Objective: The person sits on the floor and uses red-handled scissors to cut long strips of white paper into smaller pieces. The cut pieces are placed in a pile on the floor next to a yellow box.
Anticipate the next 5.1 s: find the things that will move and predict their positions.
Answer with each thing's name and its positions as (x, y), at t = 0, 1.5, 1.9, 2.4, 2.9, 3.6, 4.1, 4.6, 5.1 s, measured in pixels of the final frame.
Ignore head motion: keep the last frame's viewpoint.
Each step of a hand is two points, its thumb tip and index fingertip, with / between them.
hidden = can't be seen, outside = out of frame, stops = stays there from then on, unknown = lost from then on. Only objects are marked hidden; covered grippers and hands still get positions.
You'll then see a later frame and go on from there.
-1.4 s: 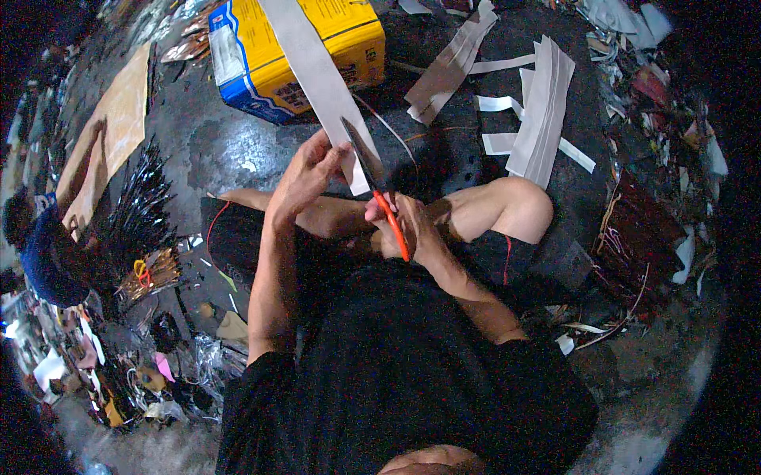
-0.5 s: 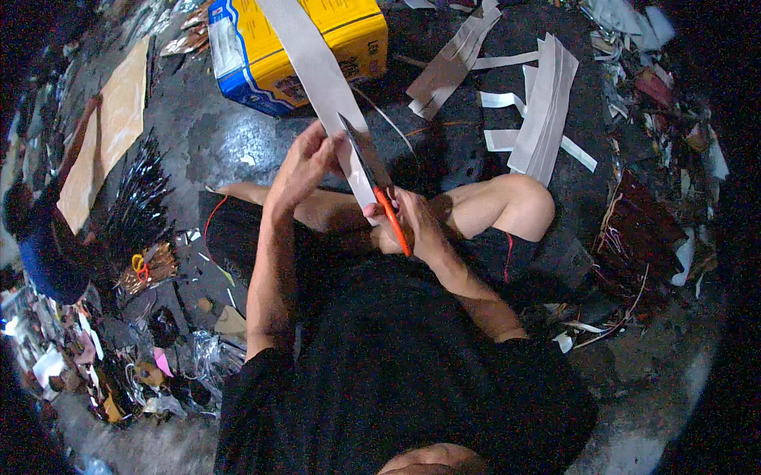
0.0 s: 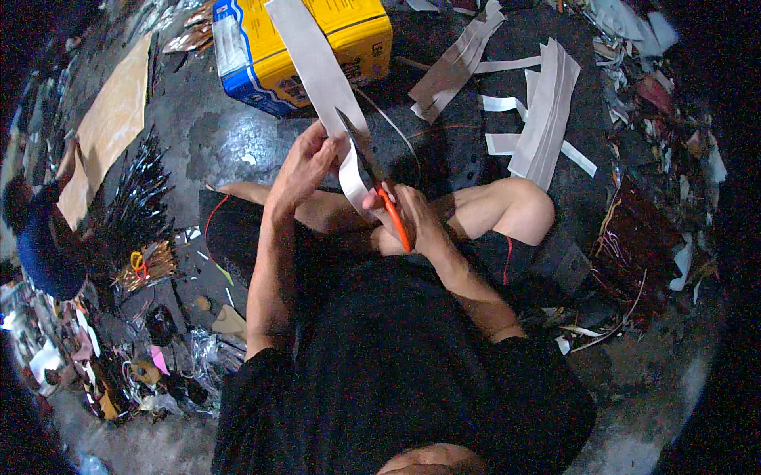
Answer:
red-handled scissors: (378, 186) (370, 179) (373, 186) (373, 182) (372, 175) (440, 165) (586, 88) (573, 71) (550, 159)
long white paper strip: (329, 95) (343, 135) (347, 157) (348, 159) (351, 164) (369, 146) (480, 73) (461, 58) (461, 58)
left hand: (341, 130)/(347, 127) (335, 122)/(342, 122) (325, 109)/(334, 108) (320, 97)/(328, 93) (323, 91)/(329, 77) (365, 82)/(359, 62) (466, 188)/(467, 154) (412, 105)/(407, 94) (412, 165)/(413, 154)
right hand: (375, 209)/(377, 201) (377, 211)/(379, 196) (365, 210)/(379, 199) (370, 205)/(374, 193) (367, 227)/(375, 196) (405, 195)/(426, 147) (543, 84)/(527, 72) (558, 71)/(559, 76) (543, 163)/(561, 165)

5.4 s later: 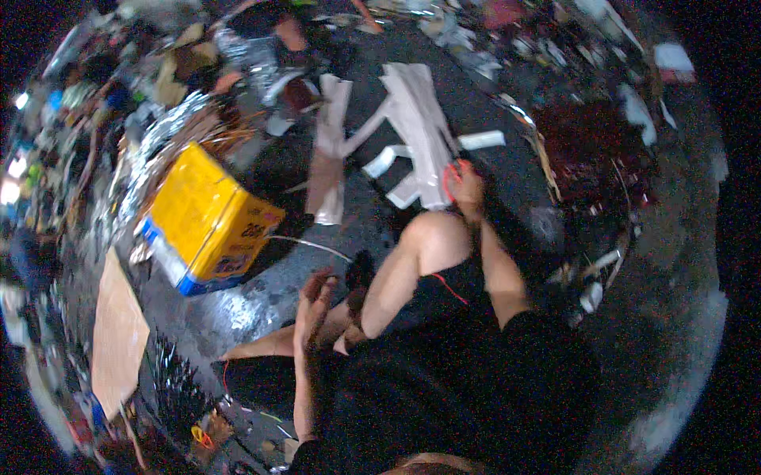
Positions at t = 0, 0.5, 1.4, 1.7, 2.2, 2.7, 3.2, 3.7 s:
red-handled scissors: (453, 166) (470, 127) (181, 102) (302, 248) (338, 287) (332, 302) (337, 306) (331, 311)
long white paper strip: hidden (441, 117) (211, 234) (213, 233) (220, 233) (222, 235) (228, 239) (236, 248)
left hand: (333, 284)/(334, 274) (325, 283)/(316, 265) (265, 267)/(267, 248) (240, 271)/(255, 259) (267, 278)/(276, 274) (278, 284)/(284, 278) stops
right hand: (449, 172)/(458, 163) (470, 136)/(468, 127) (176, 128)/(179, 132) (307, 261)/(311, 254) (349, 302)/(339, 299) (354, 326)/(338, 303) (352, 329)/(347, 311) (343, 334)/(339, 321)

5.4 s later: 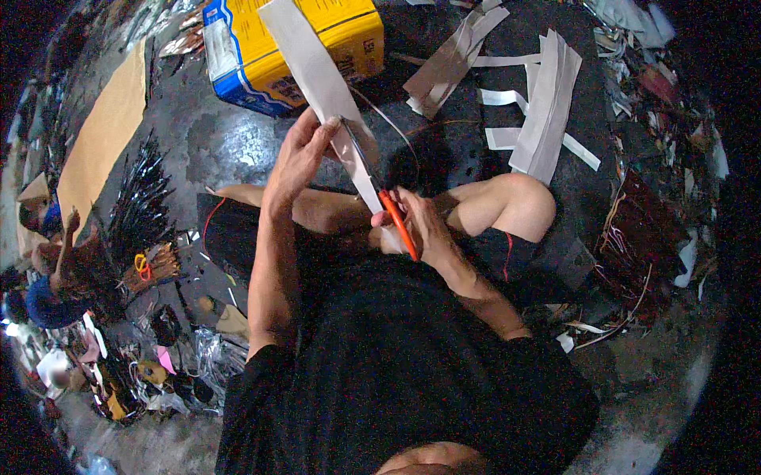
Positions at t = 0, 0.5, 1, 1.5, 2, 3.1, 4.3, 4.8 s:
red-handled scissors: (382, 192) (379, 184) (374, 178) (372, 176) (375, 171) (369, 148) (615, 23) (565, 136)
long white paper strip: (333, 104) (337, 109) (339, 124) (343, 132) (346, 136) (350, 156) (533, 34) (487, 48)
left hand: (335, 119)/(341, 116) (333, 118)/(339, 108) (325, 112)/(332, 104) (331, 113)/(338, 105) (323, 99)/(332, 88) (315, 72)/(327, 64) (474, 131)/(473, 115) (398, 147)/(399, 137)
right hand: (384, 211)/(382, 196) (382, 211)/(384, 198) (378, 206)/(377, 195) (372, 221)/(379, 200) (372, 212)/(380, 190) (363, 185)/(368, 166) (591, 5)/(586, 12) (558, 136)/(565, 139)

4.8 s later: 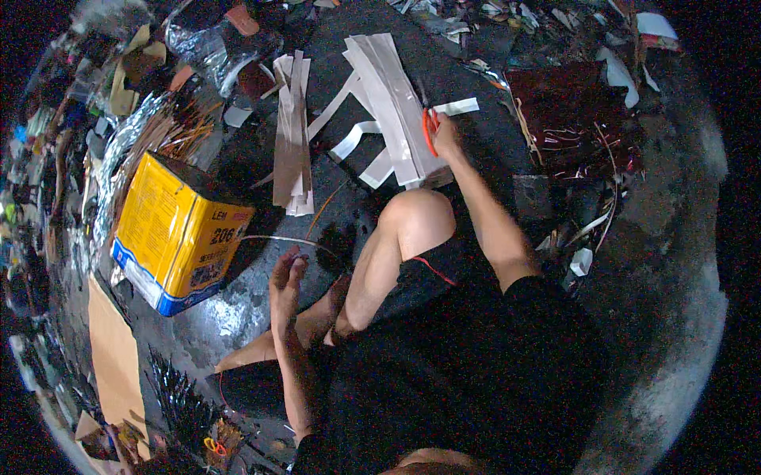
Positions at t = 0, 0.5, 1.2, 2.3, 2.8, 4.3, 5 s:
red-handled scissors: (427, 114) (396, 140) (358, 195) (212, 247) (310, 298) (306, 304) (300, 305)
long white paper strip: hidden (389, 100) (382, 253) (178, 249) (186, 246) (213, 266) (218, 267)
left hand: (301, 261)/(299, 249) (317, 274)/(316, 262) (284, 279)/(272, 234) (242, 293)/(254, 293) (245, 284)/(253, 282) (247, 289)/(250, 278) (243, 289)/(239, 275)
right hand: (422, 121)/(430, 116) (401, 156)/(407, 140) (382, 239)/(346, 217) (219, 266)/(227, 251) (334, 320)/(318, 303) (315, 325)/(316, 315) (313, 330)/(312, 317)

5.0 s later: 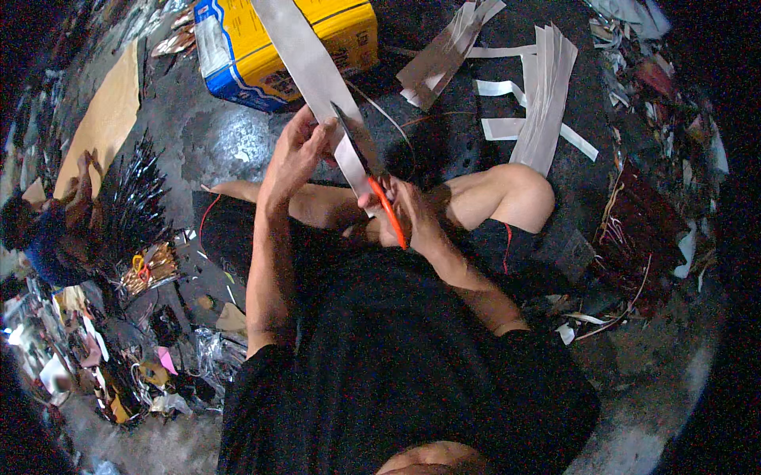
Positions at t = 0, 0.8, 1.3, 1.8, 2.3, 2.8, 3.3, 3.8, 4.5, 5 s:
red-handled scissors: (371, 179) (378, 178) (373, 177) (377, 180) (372, 180) (370, 173) (370, 162) (370, 150) (452, 107) (571, 8)
long white paper strip: (321, 81) (328, 91) (333, 99) (339, 117) (346, 147) (349, 153) (350, 158) (352, 159) (393, 130) (475, 3)
left hand: (331, 120)/(332, 104) (337, 127)/(344, 119) (335, 124)/(341, 111) (331, 113)/(337, 105) (319, 103)/(326, 103) (321, 96)/(328, 89) (322, 84)/(329, 77) (330, 77)/(330, 58) (413, 69)/(396, 29) (451, 68)/(438, 49)
right hand: (368, 212)/(371, 199) (366, 200)/(371, 194) (366, 215)/(375, 195) (375, 214)/(384, 192) (369, 204)/(372, 192) (363, 208)/(373, 184) (361, 202)/(368, 180) (362, 185)/(365, 165) (414, 146)/(436, 111) outside/(568, 5)

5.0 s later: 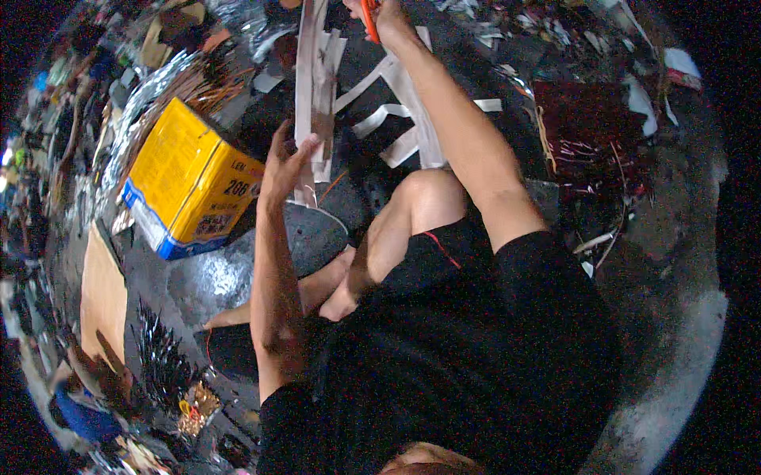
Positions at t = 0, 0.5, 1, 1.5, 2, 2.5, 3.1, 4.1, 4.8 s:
red-handled scissors: (369, 14) (437, 129) (453, 113) outside (256, 194) (312, 260) (318, 262) (309, 263) (316, 260)
long white paper strip: (309, 71) (321, 109) (321, 109) hidden hidden hidden hidden hidden hidden
long white paper strip: hidden hidden (429, 86) (220, 4) (200, 188) (204, 191) (215, 196) (234, 212) (240, 218)
left hand: (314, 144)/(303, 132) (322, 216)/(322, 206) (324, 224)/(322, 214) (291, 228)/(293, 214) (254, 235)/(256, 233) (255, 232)/(263, 234) (259, 237)/(266, 232) (263, 241)/(269, 234) (258, 238)/(260, 225)
right hand: (354, 6)/(366, 14) (445, 136)/(454, 124) (448, 109)/(454, 113) outside (265, 191)/(266, 190) (329, 289)/(318, 273) (324, 296)/(329, 275) (317, 282)/(321, 276) (323, 296)/(320, 276)

